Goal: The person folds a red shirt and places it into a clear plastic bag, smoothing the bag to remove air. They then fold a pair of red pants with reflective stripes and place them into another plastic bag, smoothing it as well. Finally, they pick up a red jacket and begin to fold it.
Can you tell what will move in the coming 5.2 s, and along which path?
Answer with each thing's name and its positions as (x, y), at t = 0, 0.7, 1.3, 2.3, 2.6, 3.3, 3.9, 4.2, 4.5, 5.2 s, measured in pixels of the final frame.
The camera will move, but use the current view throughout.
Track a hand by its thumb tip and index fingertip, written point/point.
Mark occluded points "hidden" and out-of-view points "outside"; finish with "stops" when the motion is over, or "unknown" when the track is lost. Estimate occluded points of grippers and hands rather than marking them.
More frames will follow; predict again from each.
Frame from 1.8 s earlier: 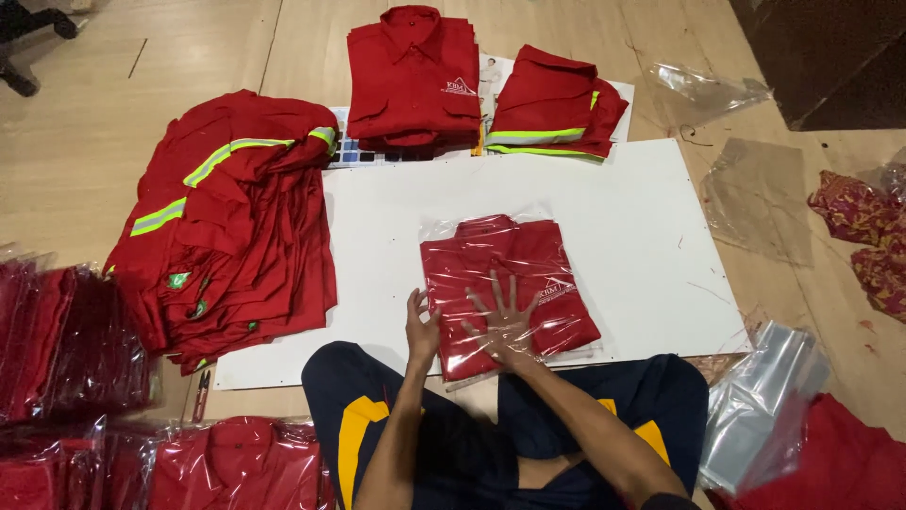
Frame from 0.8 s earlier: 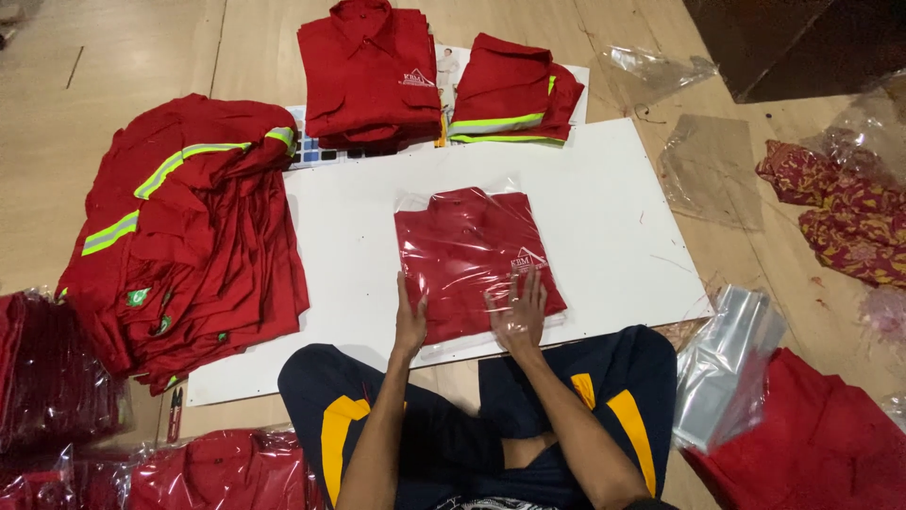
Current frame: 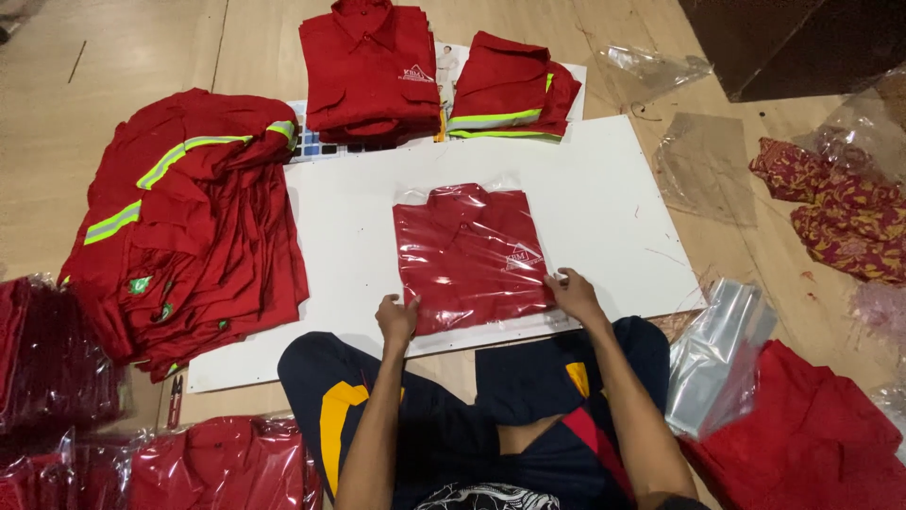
folded red shirt in clear plastic bag: (471, 261) (481, 262) (480, 262) (476, 263) (475, 266) (474, 229) (470, 255) (469, 259) (470, 261) (477, 258)
left hand: (420, 299)/(398, 300) (430, 294)/(419, 293) (430, 292)/(421, 294) (425, 336)/(407, 300) (419, 335)/(409, 324) (413, 306)/(411, 310) (420, 331)/(397, 305) (493, 342)/(487, 303) (513, 311)/(514, 303) (459, 278)/(450, 269)
right hand: (547, 281)/(556, 275) (551, 280)/(553, 285) (550, 288)/(555, 285) (544, 330)/(550, 304) (542, 326)/(543, 329) (536, 299)/(537, 297) (549, 297)/(558, 287) (551, 307)/(574, 302) (576, 292)/(567, 302) (489, 265)/(499, 244)

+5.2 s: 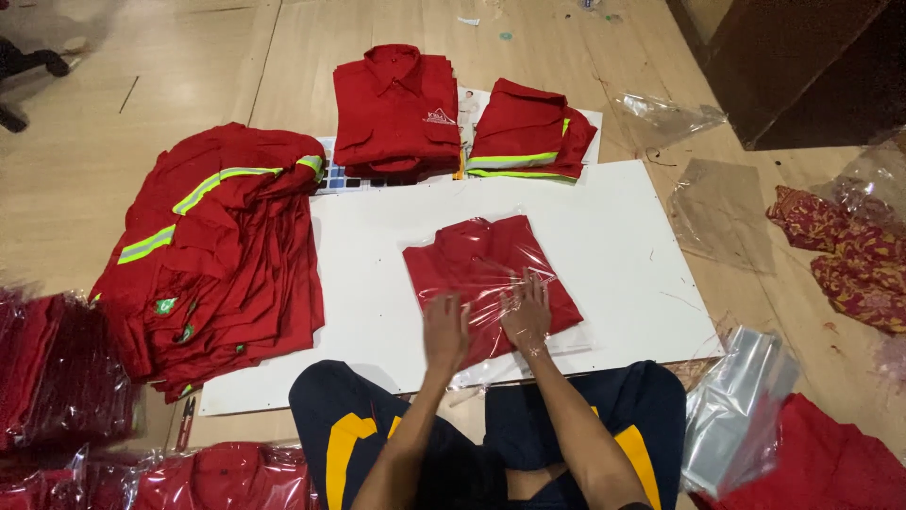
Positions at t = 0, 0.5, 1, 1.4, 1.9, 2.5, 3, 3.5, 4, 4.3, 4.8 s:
folded red shirt in clear plastic bag: (490, 290) (497, 299) (498, 299) (500, 306) (500, 309) (507, 313) (500, 309) (496, 297) (498, 311) stops
left hand: (472, 310)/(463, 300) (468, 326)/(457, 302) (468, 327)/(455, 303) (463, 322)/(452, 305) (451, 301)/(438, 283) (442, 289)/(434, 275) (438, 296)/(420, 282) (511, 360)/(520, 347) (464, 319)/(467, 306) (438, 307)/(435, 291) (442, 310)/(436, 291)
right hand: (502, 298)/(512, 277) (509, 301)/(518, 279) (502, 300)/(519, 275) (491, 327)/(501, 295) (486, 327)/(491, 297) (486, 330)/(488, 301) (465, 321)/(456, 293) (458, 306)/(455, 277) (441, 298)/(434, 276) (441, 295)/(436, 273) (442, 294)/(461, 262)

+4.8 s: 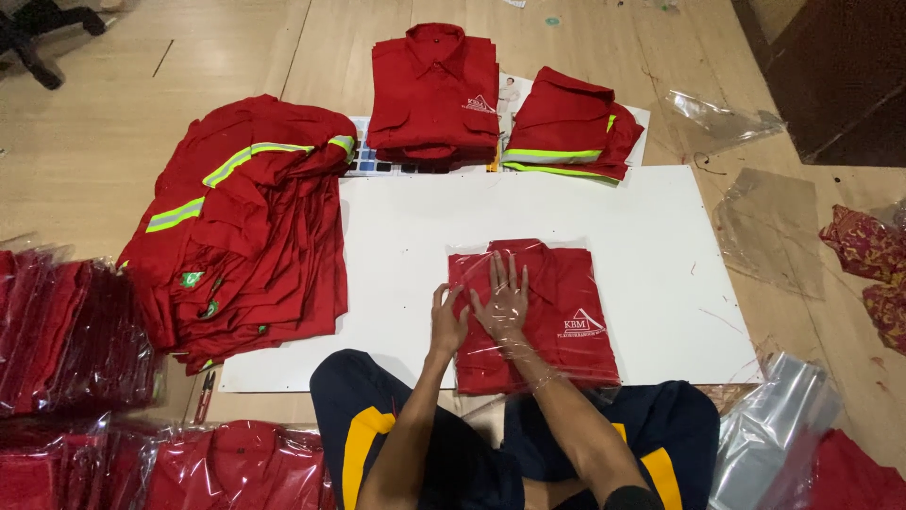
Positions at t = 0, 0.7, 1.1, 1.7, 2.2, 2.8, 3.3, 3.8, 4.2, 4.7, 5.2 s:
folded red shirt in clear plastic bag: (529, 316) (531, 315) (531, 317) (531, 319) (531, 319) (530, 316) (525, 302) (525, 304) (522, 300) (520, 301) (527, 297)
left hand: (468, 308)/(463, 287) (468, 312)/(463, 290) (471, 304)/(465, 287) (479, 305)/(465, 289) (479, 308)/(464, 289) (478, 310)/(460, 284) (476, 321)/(460, 294) (475, 334)/(442, 311) (481, 345)/(458, 309) (512, 357)/(512, 328) (529, 372)/(529, 335)
right hand: (470, 291)/(492, 259) (472, 285)/(500, 256) (482, 301)/(508, 273) (502, 304)/(519, 278) (509, 294)/(522, 274) (502, 341)/(521, 310) (496, 336)/(516, 305) (600, 332)/(620, 341) (590, 342)/(608, 336) (592, 342)/(612, 345) (605, 338)/(598, 339)

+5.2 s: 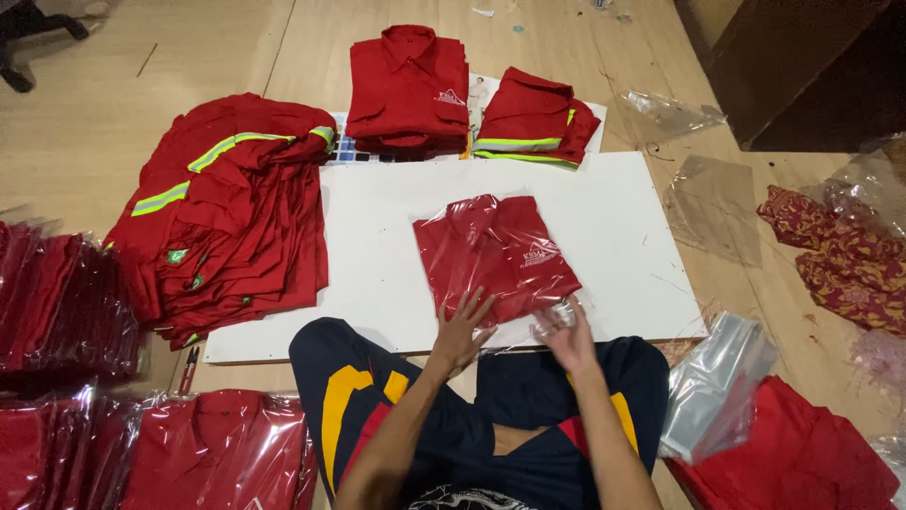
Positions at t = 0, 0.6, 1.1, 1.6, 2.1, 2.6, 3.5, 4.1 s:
folded red shirt in clear plastic bag: (494, 264) (494, 268) (501, 198) (481, 259) (483, 281) (484, 281) (480, 271) (479, 275)
left hand: (496, 328)/(496, 297) (483, 308)/(484, 284) (501, 295)/(495, 264) (477, 356)/(477, 364) (451, 301)/(445, 300) (475, 265)/(472, 238) (475, 263)/(475, 240) (471, 290)/(466, 268)
right hand: (564, 297)/(559, 301) (511, 297)/(545, 297) (502, 227)/(517, 195) (470, 331)/(459, 300) (494, 311)/(509, 294) (480, 263)/(484, 240) (480, 267)/(493, 242) (485, 289)/(498, 268)

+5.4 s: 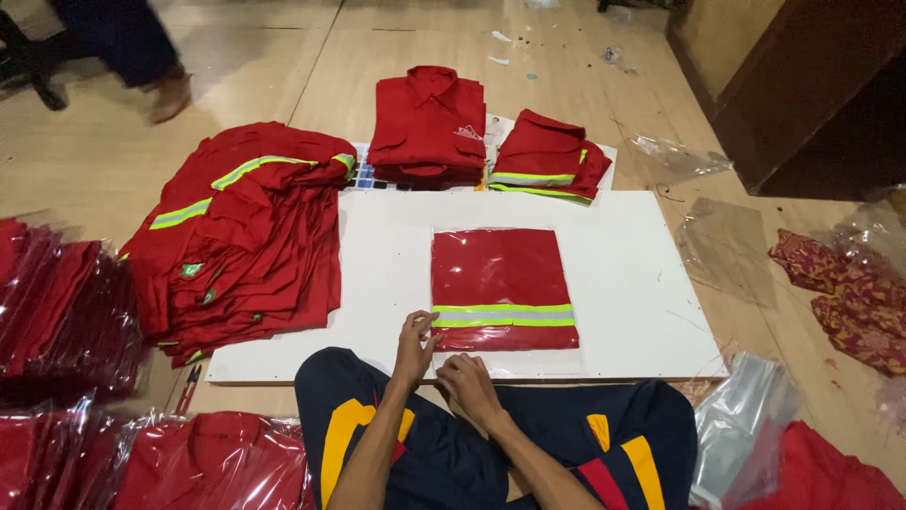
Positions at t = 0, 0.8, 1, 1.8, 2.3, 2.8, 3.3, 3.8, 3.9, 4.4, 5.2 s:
left hand: (445, 339)/(438, 314) (441, 342)/(445, 325) (443, 349)/(431, 323) (440, 359)/(431, 331) (440, 356)/(433, 330) (441, 357)/(427, 328) (471, 390)/(475, 374) (467, 385)/(471, 378) (469, 383)/(473, 379) (468, 381)/(474, 379) (460, 373)/(470, 369)
right hand: (440, 380)/(436, 375) (438, 373)/(437, 370) (438, 376)/(436, 374) (436, 373)/(434, 374) (439, 371)/(442, 374) (520, 402)/(523, 401) (510, 379)/(514, 375) (564, 350)/(562, 356) (573, 356)/(580, 354) (661, 346)/(666, 358) (580, 385)/(576, 360)

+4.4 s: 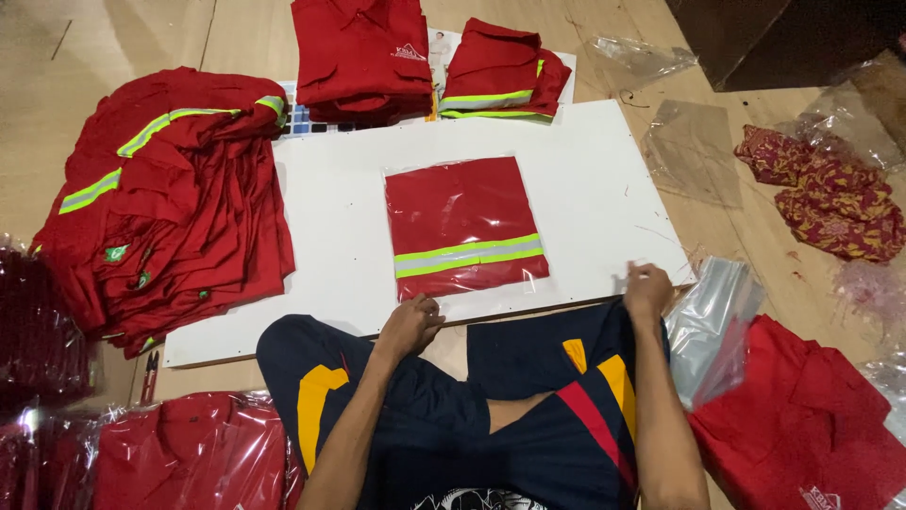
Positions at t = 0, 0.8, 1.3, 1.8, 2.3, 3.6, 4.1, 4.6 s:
left hand: (439, 327)/(445, 324) (429, 320)/(438, 315) (420, 326)/(429, 321) (408, 333)/(417, 318) (404, 330)/(406, 327) (403, 328)/(407, 321) (407, 327)/(410, 317) (404, 314)/(405, 312)
right hand: (629, 262)/(635, 273) (551, 314)/(545, 290) (551, 311)/(549, 301) (554, 304)/(555, 302) (557, 306)/(554, 301) (561, 307)/(564, 307) (557, 301)/(559, 300) (559, 284)/(559, 284)

